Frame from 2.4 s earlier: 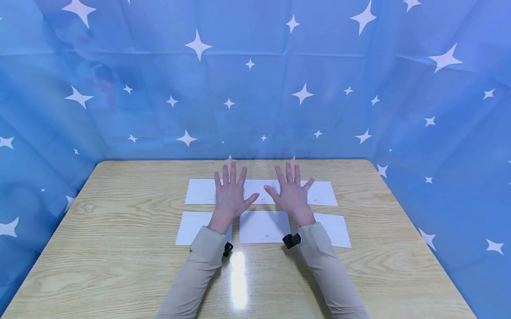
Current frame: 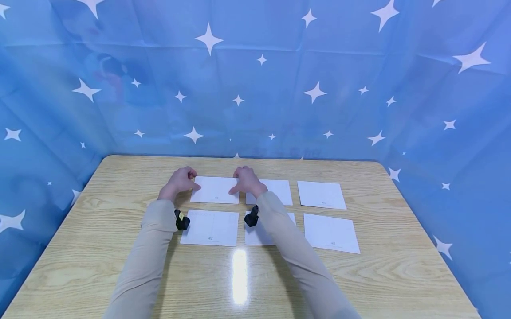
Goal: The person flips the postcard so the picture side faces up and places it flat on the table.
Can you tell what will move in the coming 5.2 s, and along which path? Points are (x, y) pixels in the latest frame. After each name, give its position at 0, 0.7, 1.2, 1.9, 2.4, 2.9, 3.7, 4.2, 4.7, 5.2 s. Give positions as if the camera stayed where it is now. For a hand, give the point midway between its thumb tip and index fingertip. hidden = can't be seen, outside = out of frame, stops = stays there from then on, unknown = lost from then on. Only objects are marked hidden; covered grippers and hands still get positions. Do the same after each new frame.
red postcard with large characters: (216, 190) (216, 189) (214, 187) (214, 184) (215, 178) (216, 175) (215, 177) (215, 183) (215, 185) (216, 186)
right hand: (237, 185) (239, 182) (240, 179) (242, 176) (243, 173) (244, 175) (243, 179) (240, 184) (240, 188) (238, 191)

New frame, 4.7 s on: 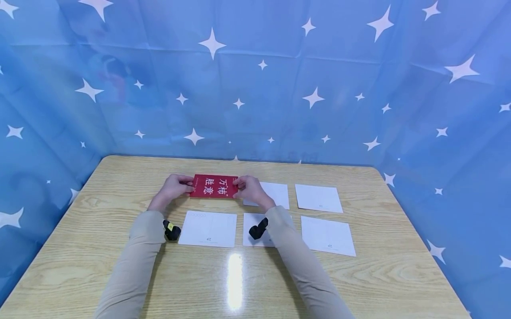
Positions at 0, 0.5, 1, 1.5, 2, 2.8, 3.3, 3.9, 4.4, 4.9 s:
left hand: (199, 184) (201, 185) (201, 186) (210, 180) (239, 176) (257, 181) (258, 183) stops
right hand: (238, 189) (236, 193) (237, 195) (254, 179) (272, 178) (286, 183) (287, 186) (286, 189) (287, 189) (290, 188)

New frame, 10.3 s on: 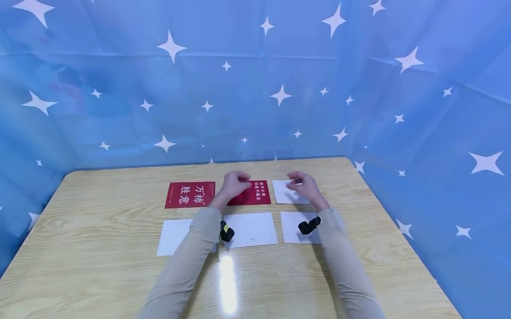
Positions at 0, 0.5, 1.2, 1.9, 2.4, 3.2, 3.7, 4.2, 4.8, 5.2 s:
navy blue postcard: (294, 192) (294, 192) (294, 192) (296, 191) (296, 190) (299, 191) (301, 186) (301, 184) (301, 177) (302, 175)
left hand: (256, 180) (276, 181) (283, 183) (283, 184) (284, 183) (285, 181) (286, 177) stops
right hand: (293, 180) (312, 182) (316, 183) (313, 185) (319, 186) (324, 184) (327, 181) stops

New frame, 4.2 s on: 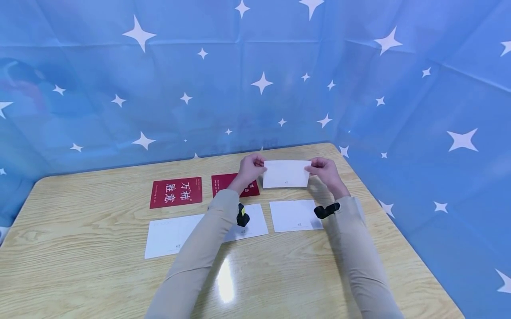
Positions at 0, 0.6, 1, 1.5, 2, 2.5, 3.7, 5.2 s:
left hand: (273, 166) (273, 166) (274, 167) (276, 173) (276, 176) (277, 182) (276, 184) (213, 183)
right hand: (313, 166) (314, 166) (316, 168) (317, 171) (317, 179) (315, 182) (314, 185) (278, 177)

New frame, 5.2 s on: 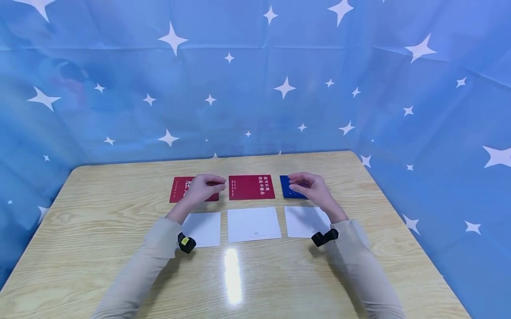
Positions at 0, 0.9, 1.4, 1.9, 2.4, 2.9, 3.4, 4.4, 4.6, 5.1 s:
white-backed postcard: (196, 229) (196, 229) (196, 229) (196, 229) (196, 229) (196, 229) (192, 229) (189, 218) (189, 216) (187, 214)
left hand: (231, 183) (208, 196) (193, 201) (181, 207) (175, 216) (176, 219) (175, 220) (169, 212) stops
right hand: (296, 182) (252, 189) (230, 198) (217, 209) (214, 217) (215, 219) (216, 221) (220, 211) stops

